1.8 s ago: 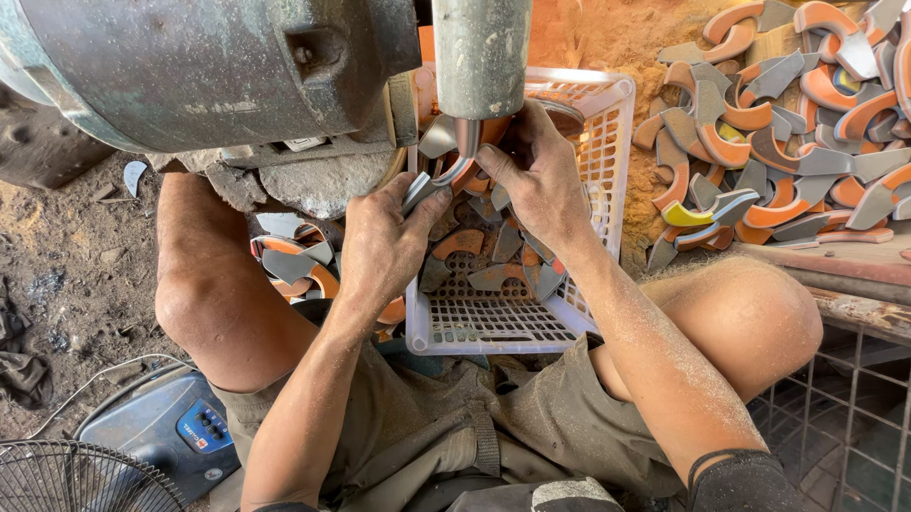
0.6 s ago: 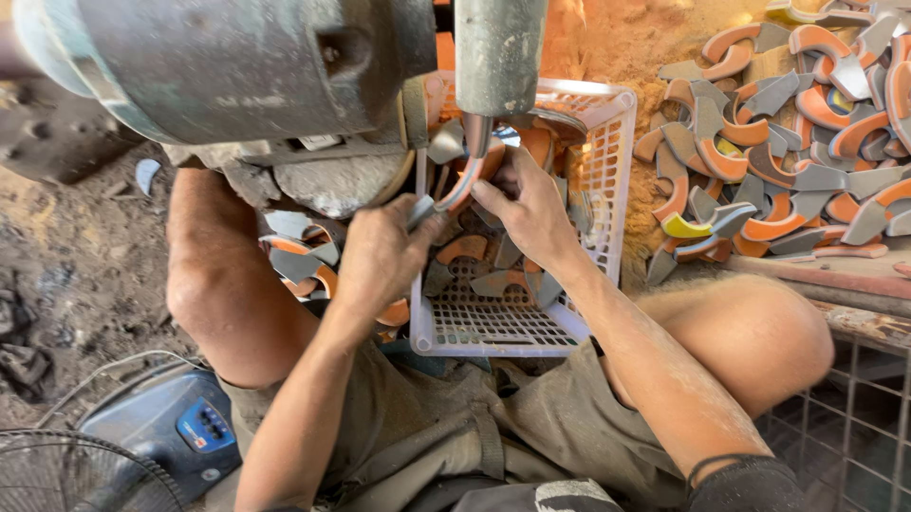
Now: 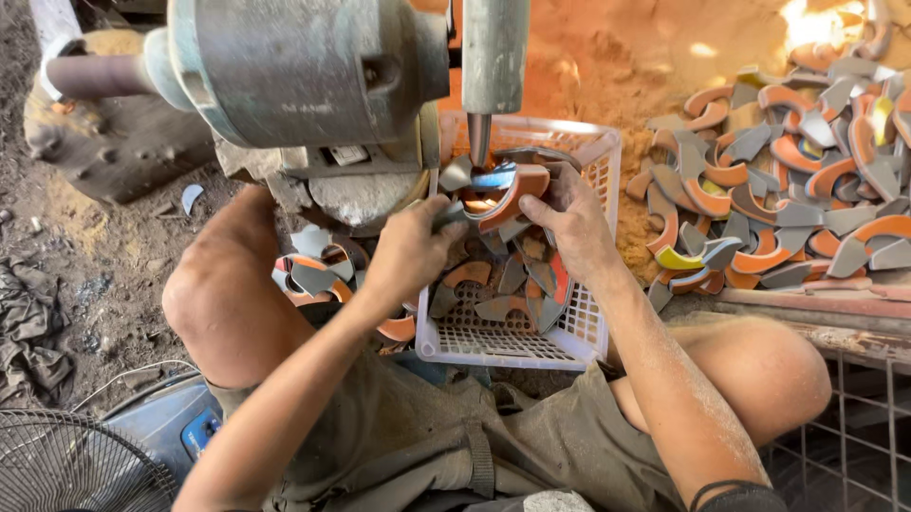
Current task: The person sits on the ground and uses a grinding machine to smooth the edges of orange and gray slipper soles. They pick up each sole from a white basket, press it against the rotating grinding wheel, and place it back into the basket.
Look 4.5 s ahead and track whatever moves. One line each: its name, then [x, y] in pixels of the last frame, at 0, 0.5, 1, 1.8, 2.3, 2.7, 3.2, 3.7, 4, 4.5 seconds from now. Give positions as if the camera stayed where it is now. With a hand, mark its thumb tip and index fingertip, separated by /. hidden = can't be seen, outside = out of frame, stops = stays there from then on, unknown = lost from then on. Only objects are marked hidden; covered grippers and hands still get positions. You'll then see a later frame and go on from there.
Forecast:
curved orange and gray sole piece: [510, 203] [509, 172] [508, 167] [513, 184] [536, 190] [534, 199] [528, 186] [512, 156] [507, 153] [504, 156]
left hand: [460, 227]/[449, 205] [478, 192]/[475, 179] [483, 181]/[482, 180] [480, 199]/[478, 190] [499, 211]/[495, 203] [501, 215]/[502, 211] [485, 204]/[484, 190] [476, 179]/[476, 165] [473, 171]/[474, 160] [471, 171]/[474, 161]
right hand: [519, 198]/[523, 159] [532, 144]/[533, 103] [527, 150]/[536, 96] [535, 171]/[544, 130] [552, 171]/[559, 134] [549, 169]/[551, 149] [552, 164]/[557, 125] [528, 140]/[543, 86] [525, 140]/[542, 76] [522, 140]/[539, 78]

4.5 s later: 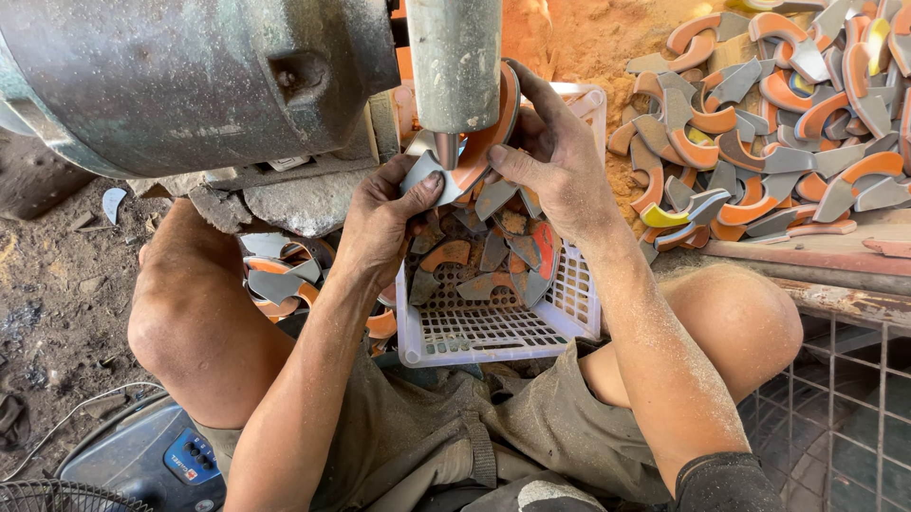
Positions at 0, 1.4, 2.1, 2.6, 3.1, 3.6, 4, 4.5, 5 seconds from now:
curved orange and gray sole piece: [474, 162] [462, 176] [456, 199] [473, 204] [482, 165] [462, 172] [454, 188] [450, 205] [367, 293]
left hand: [438, 180]/[441, 164] [407, 177]/[413, 177] [399, 194]/[403, 199] [417, 196]/[411, 191] [439, 174]/[435, 166] [417, 163]/[419, 169] [405, 177]/[410, 181] [399, 200]/[400, 201] [350, 244]/[333, 245]
right hand: [492, 149]/[507, 68] [466, 187]/[493, 117] [458, 217]/[488, 146] [487, 212]/[502, 151] [498, 172]/[520, 77] [476, 170]/[502, 85] [462, 190]/[491, 109] [454, 224]/[481, 152] [498, 254]/[498, 226]

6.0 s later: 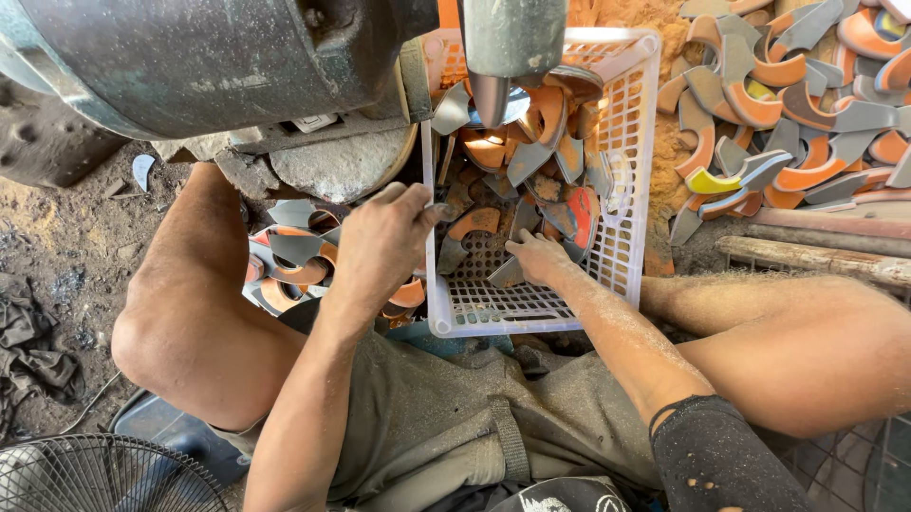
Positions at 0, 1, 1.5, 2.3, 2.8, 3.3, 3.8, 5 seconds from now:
curved orange and gray sole piece: [515, 267] [590, 189] [650, 143] [679, 113] [623, 162] [612, 154] [679, 127] [592, 149]
left hand: [443, 206]/[426, 206] [525, 221]/[519, 193] [576, 185]/[583, 171] [583, 164]/[593, 147] [568, 211]/[565, 199] [563, 198]/[555, 187] [586, 157]/[591, 143] [588, 176]/[574, 137]
right hand: [532, 265]/[508, 244] [605, 133]/[603, 94] [571, 94]/[548, 76] [533, 78]/[522, 55] [558, 125]/[536, 110] [567, 102]/[542, 89] [532, 66]/[522, 64] [547, 105]/[517, 82]

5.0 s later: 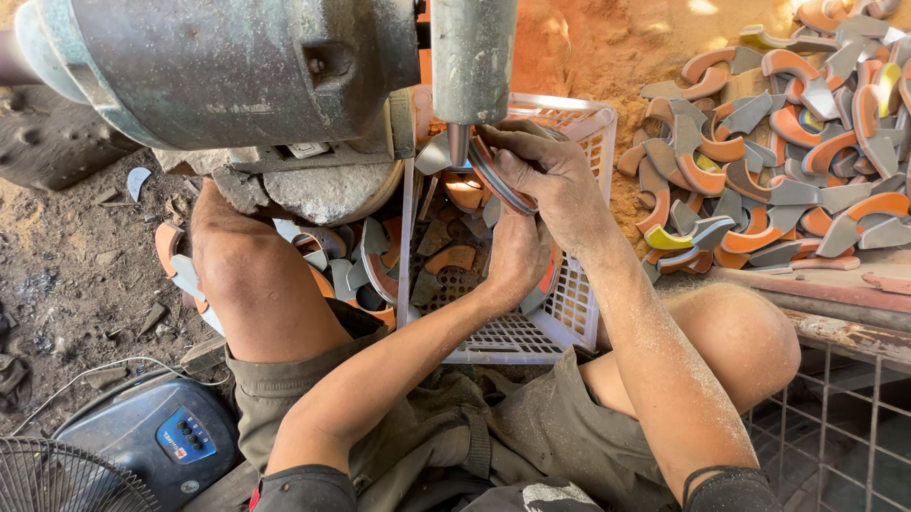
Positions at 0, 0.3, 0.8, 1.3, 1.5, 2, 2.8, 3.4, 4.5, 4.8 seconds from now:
curved orange and gray sole piece: [495, 176] [497, 178] [494, 186] [491, 188] [490, 188] [488, 177] [491, 163] [495, 163] [504, 134] [507, 129]
left hand: [543, 217]/[532, 184] [553, 222]/[550, 220] [539, 234]/[535, 254] [531, 235]/[531, 262] [526, 235]/[525, 258] [518, 221]/[517, 240] [508, 199]/[504, 221] [438, 202]/[442, 180] [502, 162]/[504, 170] [498, 157]/[504, 168]
right hand: [499, 153]/[477, 134] [497, 150]/[479, 133] [493, 153]/[482, 128] [493, 150]/[486, 121] [488, 145]/[486, 117] [488, 132]/[487, 101] [494, 108]/[492, 85] [523, 161]/[503, 125] [554, 113]/[535, 120] [545, 107]/[529, 116]

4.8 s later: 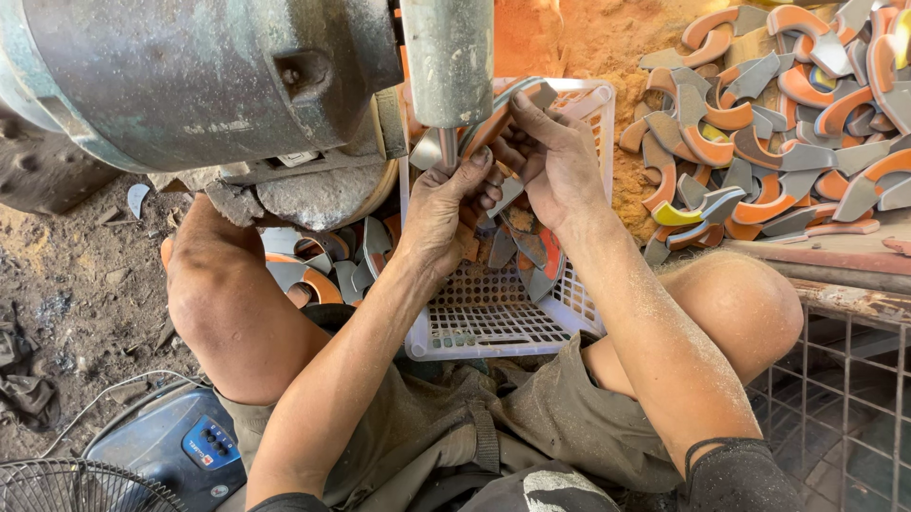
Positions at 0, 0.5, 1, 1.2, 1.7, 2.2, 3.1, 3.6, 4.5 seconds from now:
curved orange and gray sole piece: [488, 125] [501, 97] [493, 85] [492, 86] [486, 104] [476, 127] [531, 183] [492, 168] [470, 156]
left hand: [481, 157]/[490, 166] [478, 156]/[492, 156] [483, 155]/[496, 155] [486, 157]/[502, 153] [493, 164]/[507, 166] [502, 182]/[513, 180] [476, 229]/[454, 177] [466, 206]/[456, 198] [453, 188]/[443, 178]
right hand: [526, 100]/[511, 110] [507, 87]/[501, 98] [483, 94]/[489, 100] [477, 101]/[485, 102] [467, 122]/[487, 118] [458, 152]/[466, 119] [551, 140]/[515, 170] [540, 143]/[508, 144] [480, 142]/[502, 80]

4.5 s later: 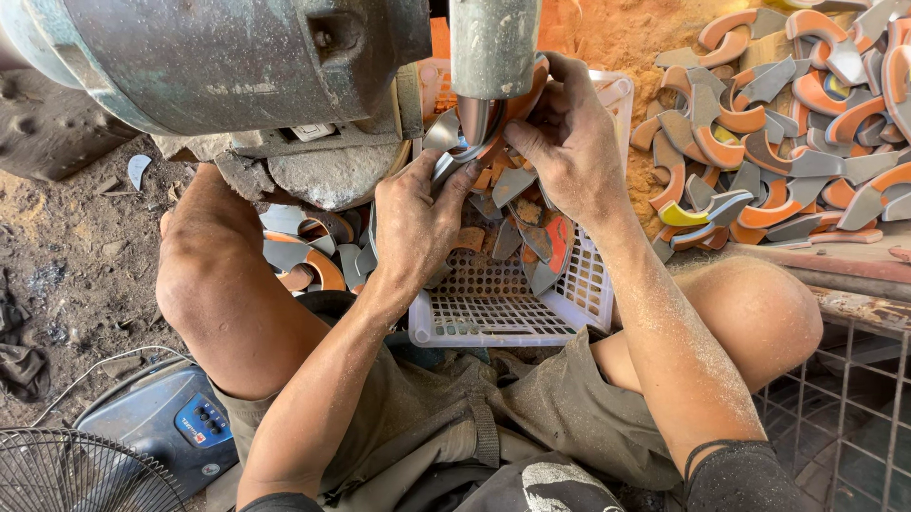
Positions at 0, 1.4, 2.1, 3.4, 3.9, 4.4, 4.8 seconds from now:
curved orange and gray sole piece: [491, 139] [473, 167] [491, 172] [491, 155] [482, 160] [480, 165] [478, 174]
left hand: [472, 172]/[461, 161] [444, 193]/[419, 180] [447, 217]/[441, 203] [460, 164]/[462, 158] [444, 163]/[448, 161] [433, 162]/[435, 161] [427, 164]/[426, 170]
right hand: [504, 124]/[531, 62] [478, 159]/[495, 119] [504, 181]/[509, 145] [504, 139]/[522, 55] [494, 150]/[518, 68] [482, 167]/[513, 94] [475, 183]/[507, 116]

